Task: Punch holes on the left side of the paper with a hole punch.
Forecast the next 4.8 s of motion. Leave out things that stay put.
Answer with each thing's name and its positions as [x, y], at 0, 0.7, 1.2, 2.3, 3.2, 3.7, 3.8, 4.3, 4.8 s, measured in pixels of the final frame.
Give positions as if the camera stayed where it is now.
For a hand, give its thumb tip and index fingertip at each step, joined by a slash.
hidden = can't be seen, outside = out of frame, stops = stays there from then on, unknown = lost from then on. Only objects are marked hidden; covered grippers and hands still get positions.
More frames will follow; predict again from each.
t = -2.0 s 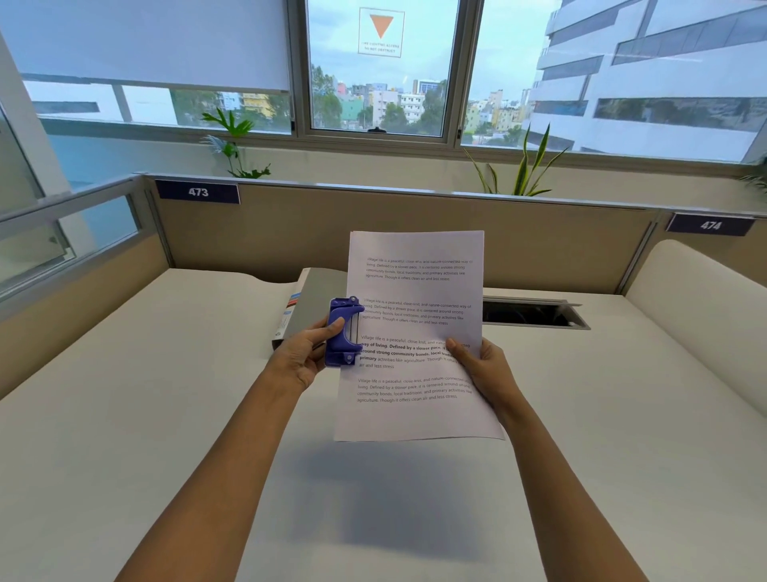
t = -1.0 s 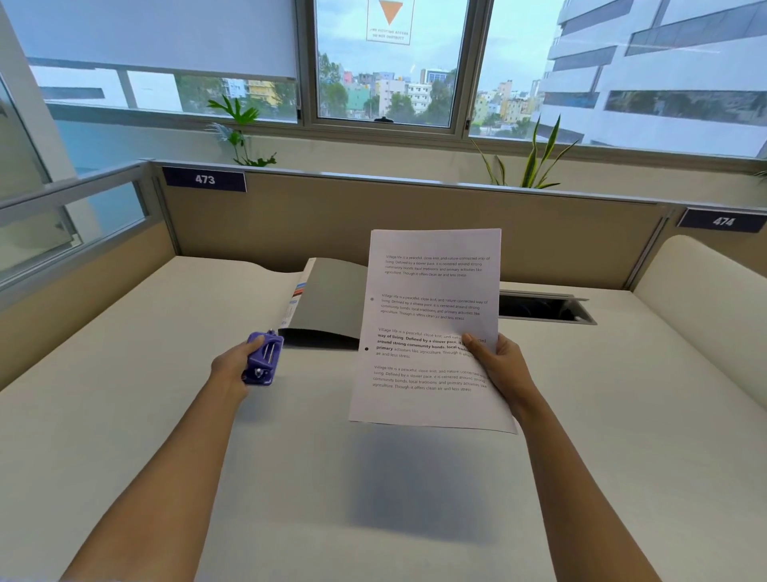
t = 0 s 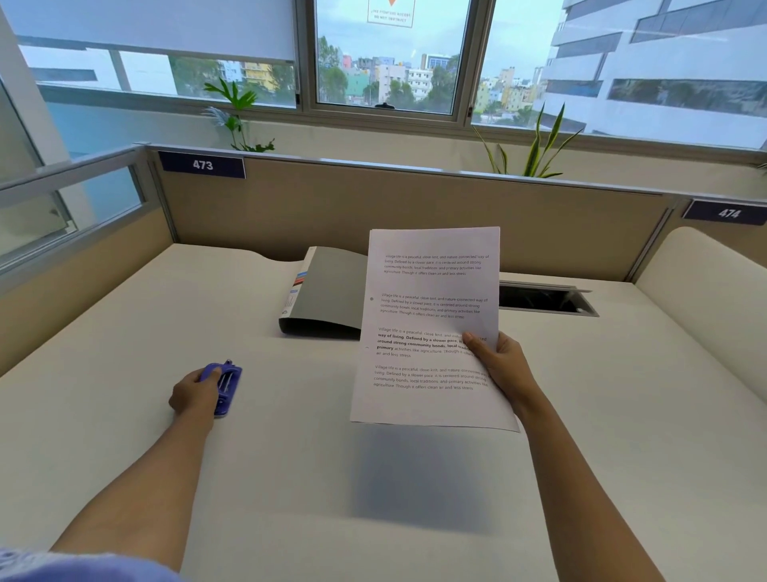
stack of printed paper: [431, 326] [422, 329] [427, 342] [441, 333] [495, 341] [533, 345] [536, 350] [544, 358] [547, 360]
left hand: [219, 369]/[211, 372] [357, 301]/[377, 307] [384, 316]/[381, 310] [394, 336]/[395, 338] [454, 340]/[457, 343] [492, 365]/[494, 358] [496, 369]/[503, 361] [506, 376]/[509, 370] [521, 365]/[508, 359]
right hand: [465, 335]/[462, 332] [455, 336]/[450, 335] [463, 338]/[460, 331] [478, 347]/[479, 345] [542, 367]/[546, 363] [580, 368]/[584, 365] [583, 368]/[587, 365] [595, 374]/[606, 363] [596, 372]/[602, 364]

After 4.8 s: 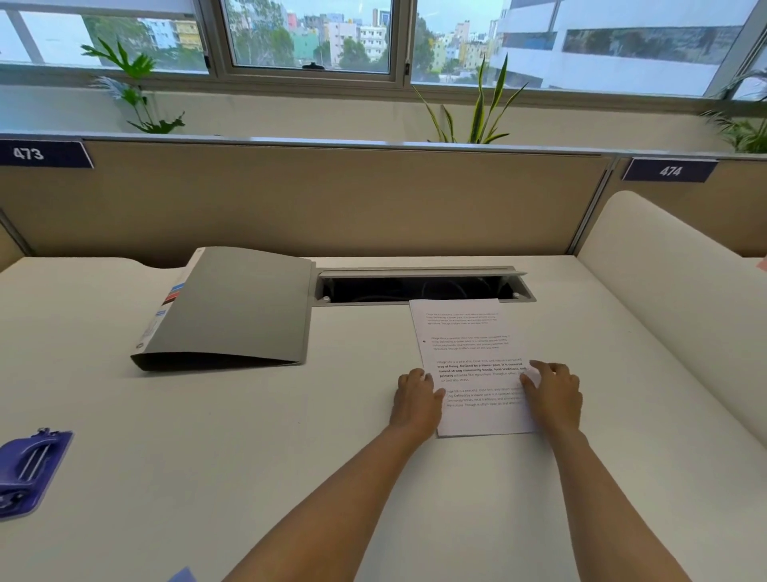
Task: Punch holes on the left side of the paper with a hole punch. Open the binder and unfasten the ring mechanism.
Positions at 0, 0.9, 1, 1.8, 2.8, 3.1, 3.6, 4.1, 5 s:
gray ring binder: [234, 308] [248, 310] [252, 311] [264, 317] [331, 384] [345, 400] [358, 406] [358, 407] [279, 416]
left hand: [437, 381]/[425, 372] [213, 306]/[211, 299] [196, 304]/[193, 297] [167, 310]/[161, 334] [222, 419]/[223, 453] [236, 445]/[238, 476] [249, 461]/[228, 445] [303, 535]/[274, 447] [79, 499]/[24, 466]
right hand: [526, 376]/[534, 364] [319, 313]/[330, 317] [308, 313]/[322, 318] [299, 331]/[308, 325] [401, 441]/[404, 421] [418, 462]/[417, 440] [436, 472]/[437, 443] [453, 468]/[442, 447] [420, 492]/[416, 473]

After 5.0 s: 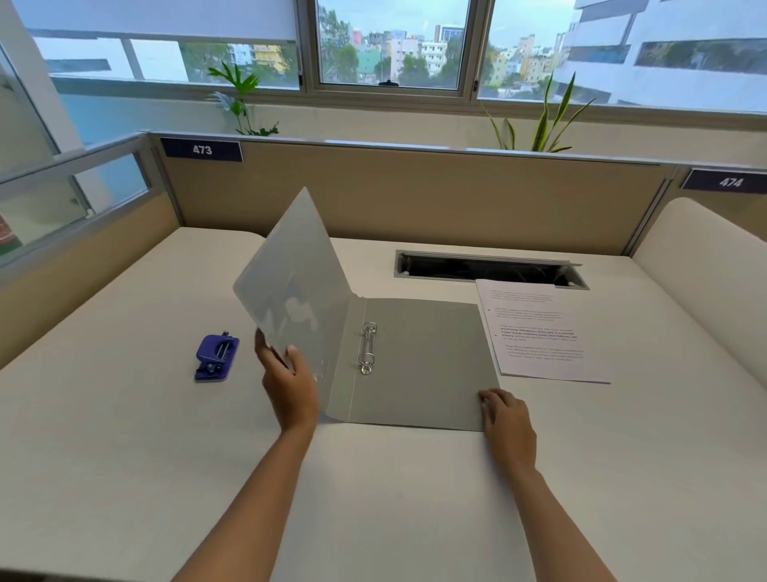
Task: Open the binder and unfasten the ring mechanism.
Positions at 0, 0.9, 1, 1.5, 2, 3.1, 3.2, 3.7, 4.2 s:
gray ring binder: [372, 353] [381, 352] [383, 352] [390, 356] [381, 347] stops
left hand: [290, 349]/[261, 326] [349, 365]/[357, 354] [352, 367]/[360, 360] [355, 361]/[358, 368] [355, 357]/[355, 361] [355, 359]/[352, 361] [356, 356]/[351, 359] [368, 358]/[358, 366] [388, 359]/[378, 327]
right hand: [488, 403]/[484, 393] [482, 397]/[483, 409] [480, 395]/[481, 407] [411, 369]/[411, 360] [382, 356]/[380, 347] [379, 354]/[377, 358] [381, 357]/[376, 354] [434, 355]/[433, 343] [441, 356]/[433, 341]

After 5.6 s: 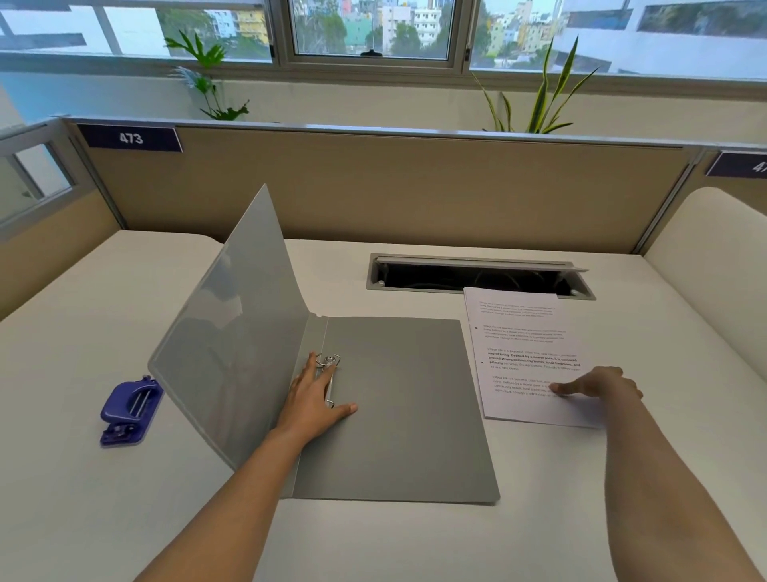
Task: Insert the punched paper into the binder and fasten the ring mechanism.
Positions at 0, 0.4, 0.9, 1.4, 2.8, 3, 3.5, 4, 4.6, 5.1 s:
stack of printed paper: [530, 354] [530, 355] [531, 352] [534, 318] [377, 366] [383, 376] [386, 382] [401, 311] [405, 342] [388, 367]
gray ring binder: [342, 386] [341, 386] [342, 386] [342, 386] [297, 388] [297, 388] [297, 388] [322, 416] [295, 395] [290, 392]
left hand: [356, 403]/[334, 355] [357, 402]/[333, 355] [357, 402]/[332, 354] [357, 400]/[331, 354] [314, 353]/[323, 344] [323, 354]/[332, 350] [331, 360]/[338, 352] [338, 312]/[341, 295] [313, 236]/[318, 208] [163, 231]/[185, 203]
right hand: [544, 387]/[607, 385] [554, 390]/[614, 375] [553, 384]/[601, 381] [572, 335]/[591, 322] [417, 397]/[425, 366] [418, 392]/[415, 382] [419, 389]/[417, 380] [434, 336]/[437, 324] [430, 353]/[434, 344] [412, 375]/[414, 365]

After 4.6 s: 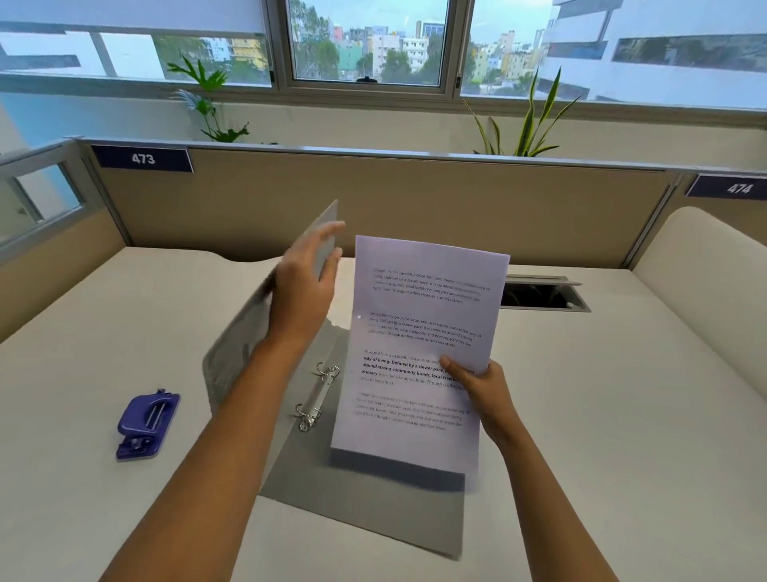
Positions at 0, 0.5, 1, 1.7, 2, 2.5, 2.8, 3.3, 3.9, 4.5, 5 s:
stack of printed paper: [419, 350] [402, 375] [394, 389] [385, 386] [375, 380] [380, 384] [392, 380] [391, 391] stops
gray ring binder: [319, 402] [307, 401] [303, 404] [298, 410] [293, 412] [297, 410] [305, 411] [312, 407] stops
left hand: [335, 251]/[340, 225] [193, 247]/[211, 220] [225, 283]/[242, 238] [317, 401]/[322, 410] [308, 387]/[315, 402] [289, 422]/[295, 425] [305, 424]/[311, 431] [331, 410]/[330, 424] [337, 419]/[331, 429] [316, 371]/[322, 369] [337, 361]/[339, 368]
right hand: [442, 362]/[444, 353] [424, 384]/[425, 374] [415, 397]/[417, 382] [406, 394]/[409, 380] [398, 386]/[399, 374] [400, 392]/[404, 377] [412, 388]/[415, 375] [412, 395]/[415, 381] [421, 396]/[422, 383] [423, 391]/[424, 379] [421, 389]/[420, 382]

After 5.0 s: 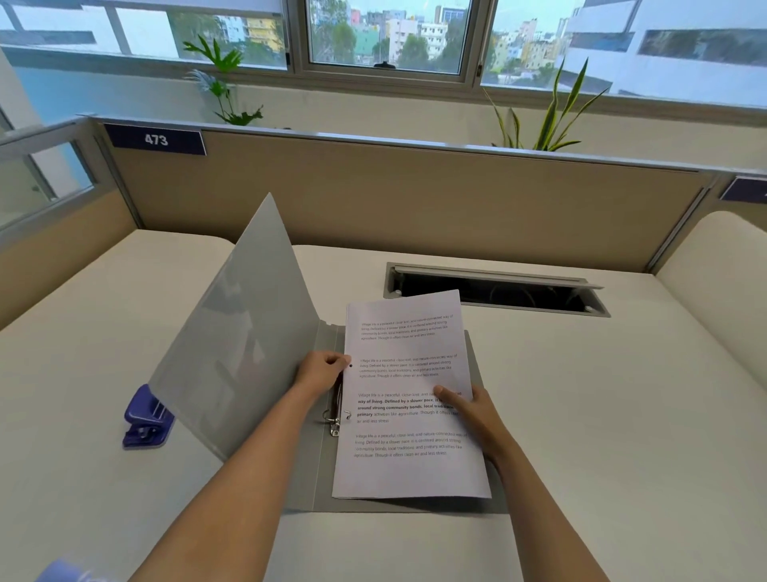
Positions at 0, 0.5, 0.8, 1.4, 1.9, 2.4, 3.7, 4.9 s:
stack of printed paper: [406, 391] [406, 390] [405, 388] [403, 407] [402, 413] stops
left hand: [348, 358]/[349, 365] [346, 352]/[343, 375] [346, 353]/[336, 377] [348, 377]/[342, 367] [334, 377]/[331, 356] [324, 414]/[330, 405] [308, 421]/[313, 430] [309, 365]/[326, 374]
right hand: [434, 391]/[433, 383] [434, 386]/[435, 378] [435, 371]/[432, 367] [438, 396]/[440, 388] [439, 404]/[457, 376] [348, 440]/[360, 399] [349, 422]/[344, 423] [418, 449]/[477, 435]

